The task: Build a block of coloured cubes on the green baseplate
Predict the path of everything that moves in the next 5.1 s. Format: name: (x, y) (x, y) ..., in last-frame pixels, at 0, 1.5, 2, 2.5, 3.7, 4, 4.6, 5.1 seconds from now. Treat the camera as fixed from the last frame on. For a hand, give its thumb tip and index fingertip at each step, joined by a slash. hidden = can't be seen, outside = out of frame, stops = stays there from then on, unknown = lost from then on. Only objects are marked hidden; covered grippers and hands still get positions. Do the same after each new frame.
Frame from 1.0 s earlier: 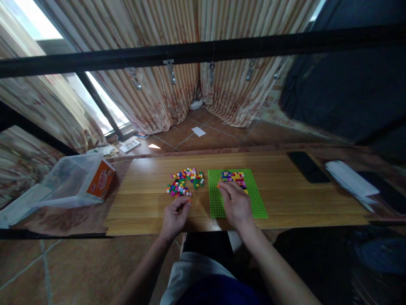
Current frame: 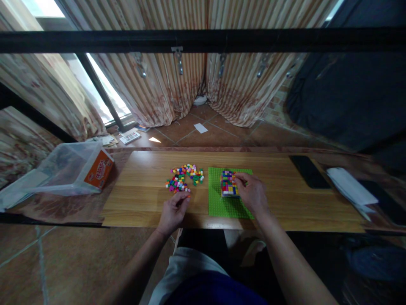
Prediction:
red-orange cube: (188, 197) (189, 197) (190, 198) (239, 182) hidden hidden hidden hidden
left hand: (189, 199)/(191, 197) (188, 200)/(192, 197) (188, 202)/(193, 197) (189, 201)/(192, 195) (190, 201)/(192, 197) (189, 201)/(192, 199) (185, 191)/(189, 188) (187, 178)/(190, 174)
right hand: (237, 178)/(232, 177) (192, 199)/(187, 199) (191, 200)/(188, 201) (241, 181)/(238, 182) (240, 173)/(241, 173) (236, 174)/(237, 173) (244, 175)/(242, 172) (251, 188)/(249, 185)

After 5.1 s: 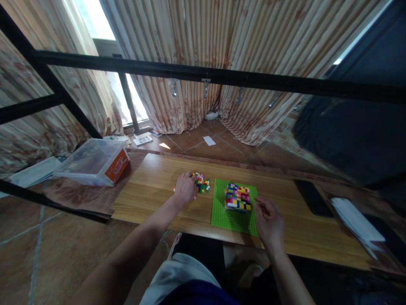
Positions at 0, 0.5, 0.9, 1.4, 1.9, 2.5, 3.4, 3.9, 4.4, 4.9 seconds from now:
black cube: hidden hidden (214, 216) (240, 213) (250, 193) (247, 191) hidden hidden hidden hidden
left hand: (194, 185)/(198, 182) (195, 186)/(198, 184) (213, 219)/(217, 216) (238, 218)/(241, 216) (208, 212)/(211, 210) (209, 213)/(213, 211) (210, 213)/(214, 212) (210, 213)/(214, 212) (209, 210)/(212, 210) (203, 189)/(203, 185)
right hand: (256, 204)/(253, 201) (265, 208)/(261, 205) (230, 220)/(225, 216) (245, 213)/(239, 213) (252, 193)/(248, 193) (248, 191)/(245, 192) (251, 189)/(248, 189) (248, 188)/(245, 188) (247, 189)/(244, 189) (256, 186)/(250, 186)

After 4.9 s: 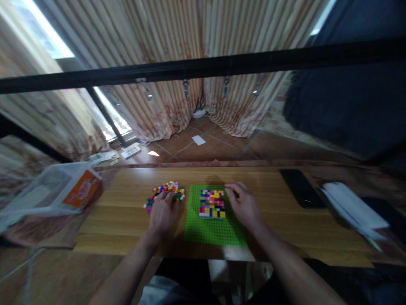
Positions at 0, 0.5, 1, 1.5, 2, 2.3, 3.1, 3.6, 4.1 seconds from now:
green cube: hidden hidden (194, 203) (214, 203) (220, 200) (228, 196) (223, 196) stops
left hand: (175, 200)/(177, 195) (173, 198)/(175, 196) (197, 204)/(195, 202) (217, 207)/(216, 204) (218, 204)/(216, 202) (202, 209)/(201, 208) (195, 211)/(195, 207) (195, 213)/(196, 211) (206, 202)/(210, 201)
right hand: (227, 189)/(223, 189) (226, 189)/(220, 191) (222, 197)/(216, 197) (218, 202)/(213, 203) (225, 198)/(220, 198) (231, 197)/(227, 198) (224, 197)/(222, 197) (222, 197)/(222, 192) (221, 196)/(221, 191)

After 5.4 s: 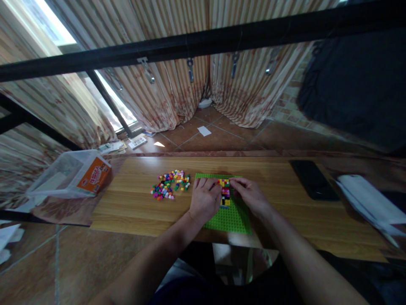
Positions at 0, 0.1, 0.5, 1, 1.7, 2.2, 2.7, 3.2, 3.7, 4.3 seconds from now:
white cube: hidden hidden hidden hidden (218, 191) (222, 190) (236, 180) (229, 185) (224, 186) hidden
left hand: (219, 191)/(221, 190) (220, 191)/(221, 190) (196, 194)/(200, 189) (186, 189)/(187, 190) (214, 194)/(220, 192) (217, 193)/(223, 192) (209, 191)/(212, 190) (190, 200)/(192, 198) stops
right hand: (229, 181)/(227, 182) (229, 181)/(227, 182) (231, 181)/(229, 182) (228, 183)/(227, 184) (224, 194)/(216, 186) (225, 192)/(215, 187) (237, 181)/(228, 177) (231, 187)/(225, 187) (225, 187)/(223, 186) (223, 188)/(223, 183)

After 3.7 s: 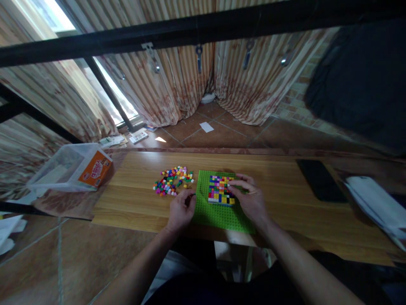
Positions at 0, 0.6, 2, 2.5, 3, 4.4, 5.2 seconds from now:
left hand: (194, 197)/(197, 196) (195, 198)/(197, 196) (229, 187)/(236, 187) (228, 187)/(238, 182) (225, 186)/(232, 179) (184, 187)/(190, 188) (228, 188)/(223, 185)
right hand: (229, 185)/(228, 184) (228, 186)/(228, 181) (243, 178)/(239, 173) (235, 185)/(231, 180) (233, 185)/(231, 180) (242, 174)/(239, 174) (228, 194)/(221, 189)

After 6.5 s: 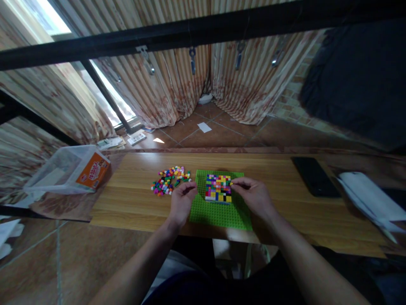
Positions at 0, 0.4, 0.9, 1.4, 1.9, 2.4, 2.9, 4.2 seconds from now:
pale cube: hidden hidden hidden hidden (188, 179) (204, 185) hidden hidden
left hand: (199, 190)/(197, 186) (205, 191)/(204, 188) (209, 193)/(206, 188) (192, 187)/(195, 184) (188, 181)/(192, 183) (202, 187)/(207, 186) (205, 185)/(207, 183) (190, 185)/(195, 184)

